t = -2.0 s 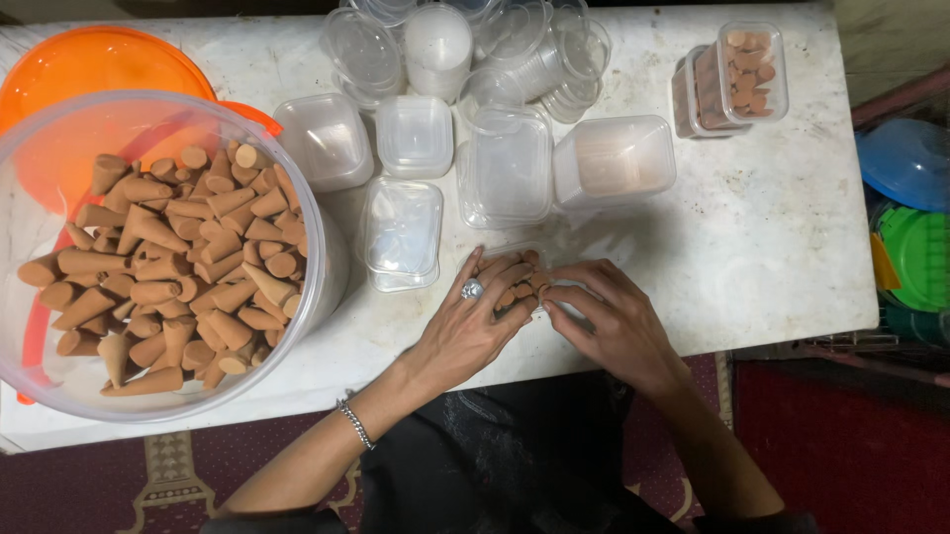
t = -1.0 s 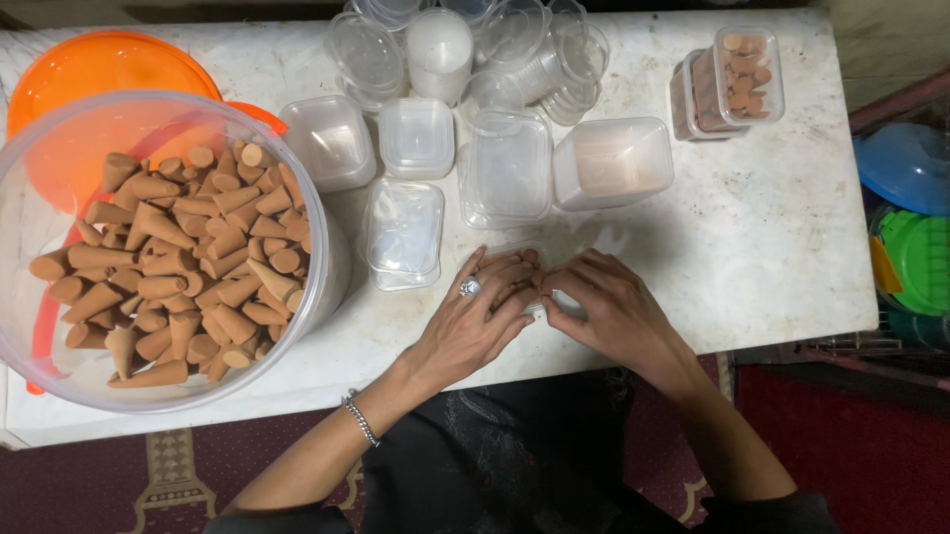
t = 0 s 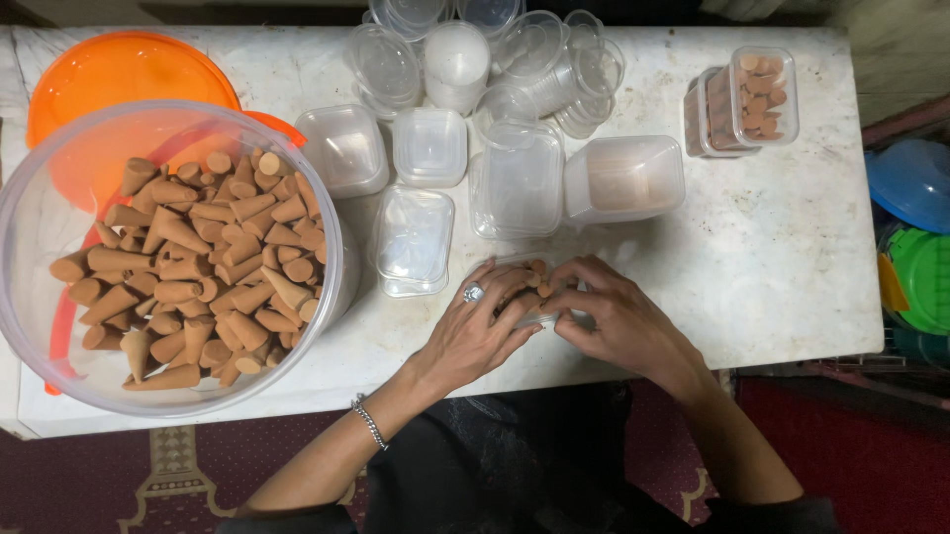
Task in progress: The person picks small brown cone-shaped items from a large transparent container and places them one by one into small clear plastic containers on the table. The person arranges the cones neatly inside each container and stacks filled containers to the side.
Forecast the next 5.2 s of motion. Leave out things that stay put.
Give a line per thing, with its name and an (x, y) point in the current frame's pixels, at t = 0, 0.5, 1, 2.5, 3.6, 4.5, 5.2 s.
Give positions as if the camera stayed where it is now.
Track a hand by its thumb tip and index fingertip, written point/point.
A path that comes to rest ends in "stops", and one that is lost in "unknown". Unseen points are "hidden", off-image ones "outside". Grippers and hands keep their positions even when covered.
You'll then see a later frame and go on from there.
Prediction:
small clear container filled with brown cones: (528, 291) (514, 290) (515, 298) (517, 301) (519, 301) (509, 312) (509, 312)
clear rectangular plastic lid: (416, 234) (416, 234) (416, 234) (416, 234) (416, 234) (406, 240) (403, 270)
left hand: (545, 321)/(539, 300) (491, 317)/(469, 268) (489, 319)/(473, 271) (494, 315)/(495, 301) (498, 316)/(494, 296) (410, 335)/(361, 290) (408, 351)/(360, 306)
right hand: (558, 308)/(554, 318) (550, 303)/(551, 254) (546, 306)/(551, 289) (529, 321)/(526, 306) (515, 318)/(512, 297) (450, 220)/(410, 211) (412, 233)/(404, 218)

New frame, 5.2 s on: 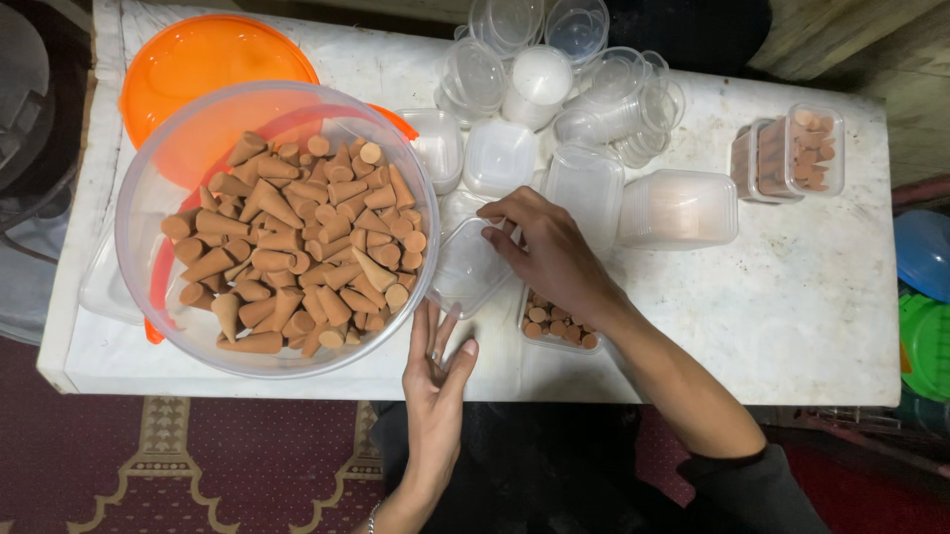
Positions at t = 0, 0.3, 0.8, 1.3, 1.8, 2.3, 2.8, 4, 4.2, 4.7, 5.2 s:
clear rectangular plastic lid: (472, 267) (481, 286) (473, 289) (528, 250) (572, 299) (575, 311) (575, 313) (578, 317) (576, 316) (569, 325) (572, 332)
left hand: (468, 345)/(419, 298) (479, 338)/(445, 285) (450, 303)/(440, 269) (447, 304)/(422, 273) (529, 365)/(493, 300) (567, 343)/(536, 277) (566, 342)/(537, 276) (569, 321)/(572, 277) (573, 323)/(565, 274) (560, 305)/(544, 269) (572, 287)/(580, 283)
right hand: (486, 233)/(479, 218) (507, 246)/(501, 241) (496, 261)/(491, 237) (557, 214)/(543, 192) (613, 293)/(613, 269) (604, 312)/(612, 279) (577, 351)/(609, 282) (575, 345)/(595, 282) (576, 351)/(599, 282) (601, 350)/(604, 331) (601, 316)/(595, 312)

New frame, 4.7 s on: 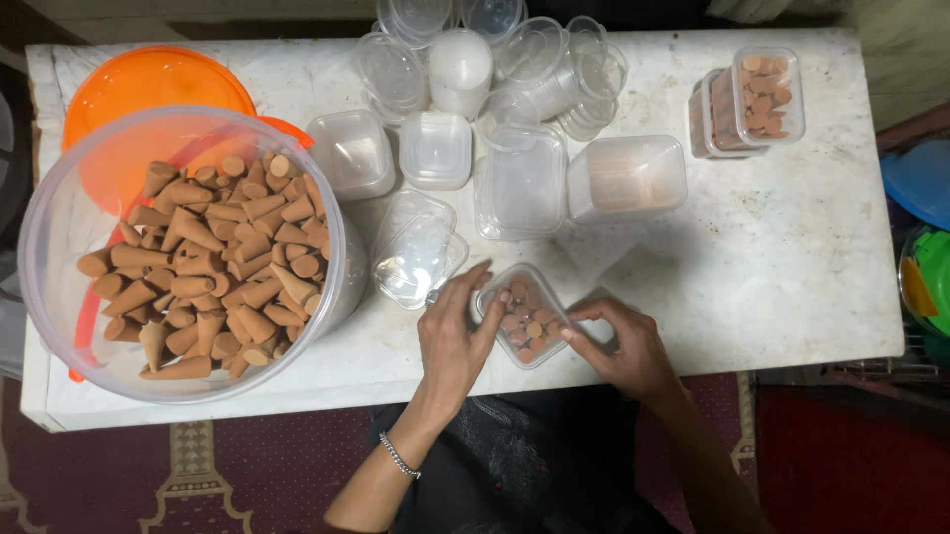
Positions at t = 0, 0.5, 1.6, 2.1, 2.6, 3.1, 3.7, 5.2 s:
small clear container filled with brown cones: (524, 316) (525, 321) (526, 322) (527, 324) (527, 322) (529, 321) (541, 324) (530, 341)
clear rectangular plastic lid: (524, 313) (526, 320) (526, 320) (527, 322) (527, 320) (529, 319) (542, 322) (530, 339)
left hand: (508, 294)/(489, 260) (514, 275)/(525, 270) (506, 273)/(518, 266) (507, 273)/(519, 266) (508, 273)/(520, 264) (539, 353)/(513, 294) (511, 322)/(491, 281) (504, 336)/(495, 302)
right hand: (562, 335)/(564, 315) (557, 301)/(554, 297) (558, 353)/(554, 299) (529, 372)/(538, 266) (505, 373)/(527, 262) (559, 288)/(564, 286) (572, 283)/(552, 273) (545, 344)/(549, 320)

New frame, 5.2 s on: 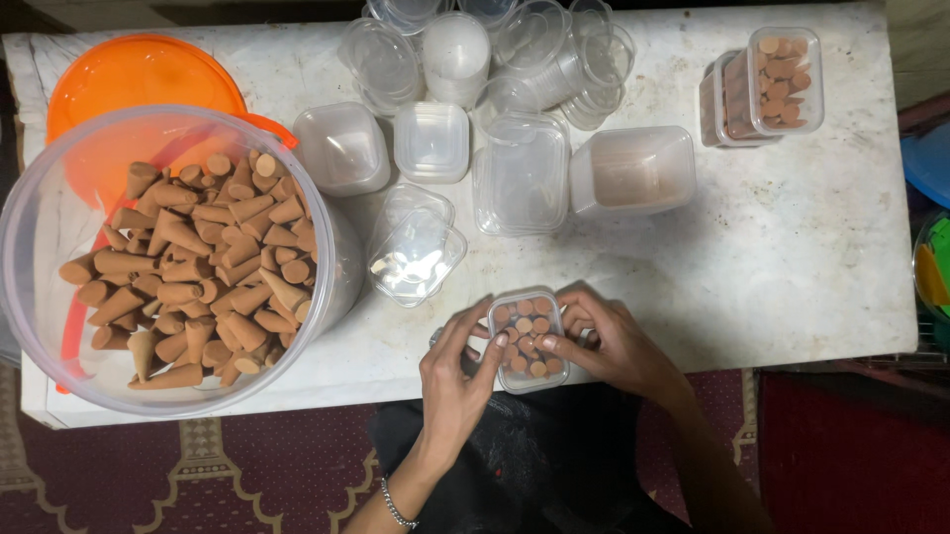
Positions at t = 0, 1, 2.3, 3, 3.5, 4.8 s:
small clear container filled with brown cones: (528, 340) (537, 321) (541, 316) (644, 299) (691, 243) (693, 235)
clear rectangular plastic lid: (528, 338) (537, 320) (541, 314) (646, 298) (693, 240) (695, 234)
left hand: (502, 336)/(492, 300) (528, 326)/(505, 274) (522, 302)/(514, 262) (668, 312)/(660, 263) (734, 296)/(715, 226) (753, 66)/(753, 20)
right hand: (544, 343)/(549, 317) (551, 292)/(567, 284) (557, 325)/(561, 282) (632, 328)/(684, 300) (673, 276)/(733, 238) (813, 110)/(782, 115)

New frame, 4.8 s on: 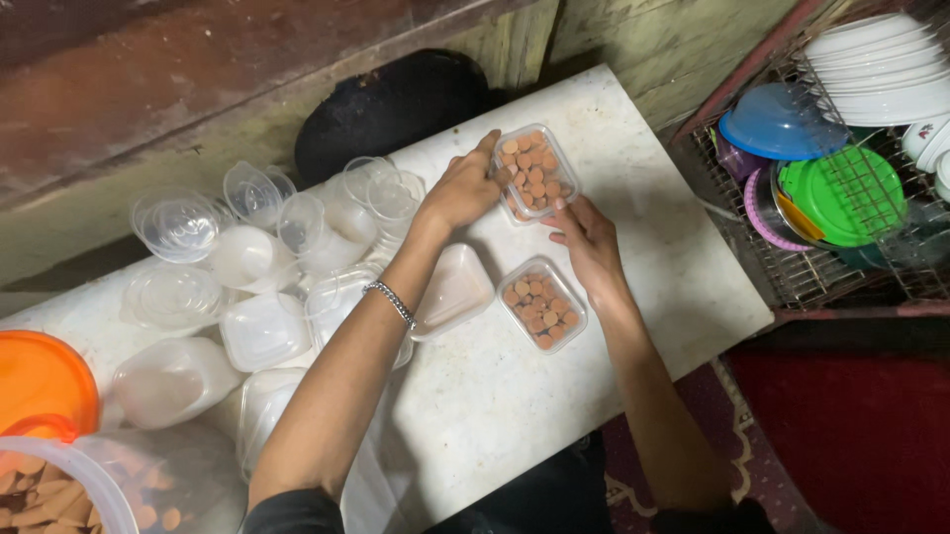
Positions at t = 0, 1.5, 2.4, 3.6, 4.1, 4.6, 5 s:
small clear container filled with brown cones: (540, 306) (540, 306) (545, 282) (569, 168) (571, 172) stops
clear rectangular plastic lid: (542, 304) (542, 304) (546, 280) (570, 165) (572, 169) stops
stack of lidded containers of cones: (533, 174) (632, 131) stops
left hand: (506, 170)/(496, 132) (623, 122)/(593, 93) (529, 251)/(530, 231) (554, 136)/(550, 124) (540, 165)/(572, 139) (550, 140)/(574, 121) (550, 158)/(572, 126)
right hand: (556, 195)/(550, 195) (663, 148)/(657, 150) (574, 302)/(575, 288) (614, 182)/(607, 189) (646, 160)/(641, 149) (642, 162)/(636, 148) (648, 162)/(633, 147)

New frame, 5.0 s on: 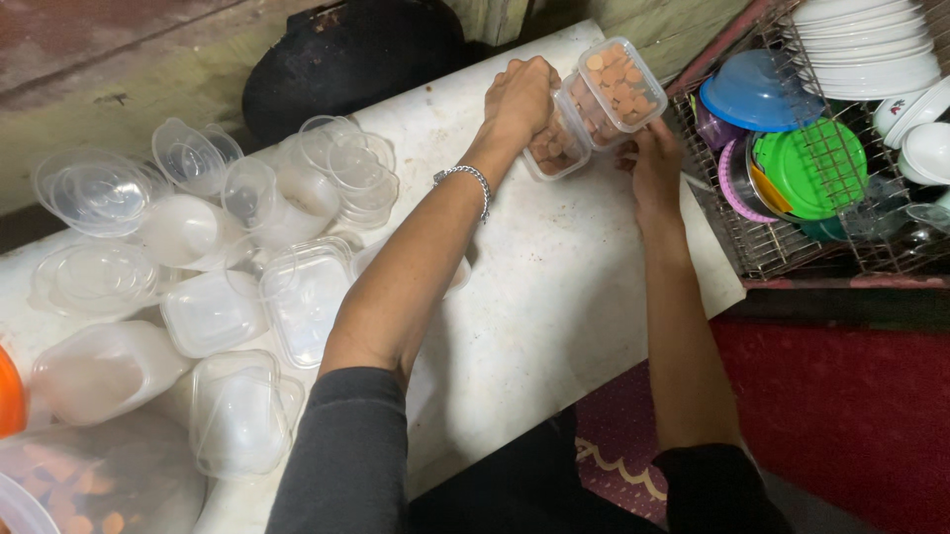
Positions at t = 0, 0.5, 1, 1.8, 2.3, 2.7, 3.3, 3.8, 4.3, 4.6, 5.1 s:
empty clear rectangular container: (457, 273) (457, 273) (457, 273) (409, 276) (376, 354) (334, 458) (356, 460) (344, 461) (321, 484) stops
left hand: (530, 122)/(554, 87) (548, 78)/(552, 70) (428, 180)/(419, 152) (363, 314)/(341, 276) (367, 466)/(254, 368) outside/(230, 476) (342, 513)/(292, 464) (332, 528)/(271, 459) outside outside outside
right hand: (634, 130)/(619, 114) (632, 148)/(643, 131) (456, 251)/(474, 219) (438, 250)/(442, 245) (425, 329)/(411, 312) (367, 488)/(338, 388) (391, 479)/(355, 414) (391, 487)/(353, 406) (312, 532)/(264, 469) outside (0, 485)/(3, 501)

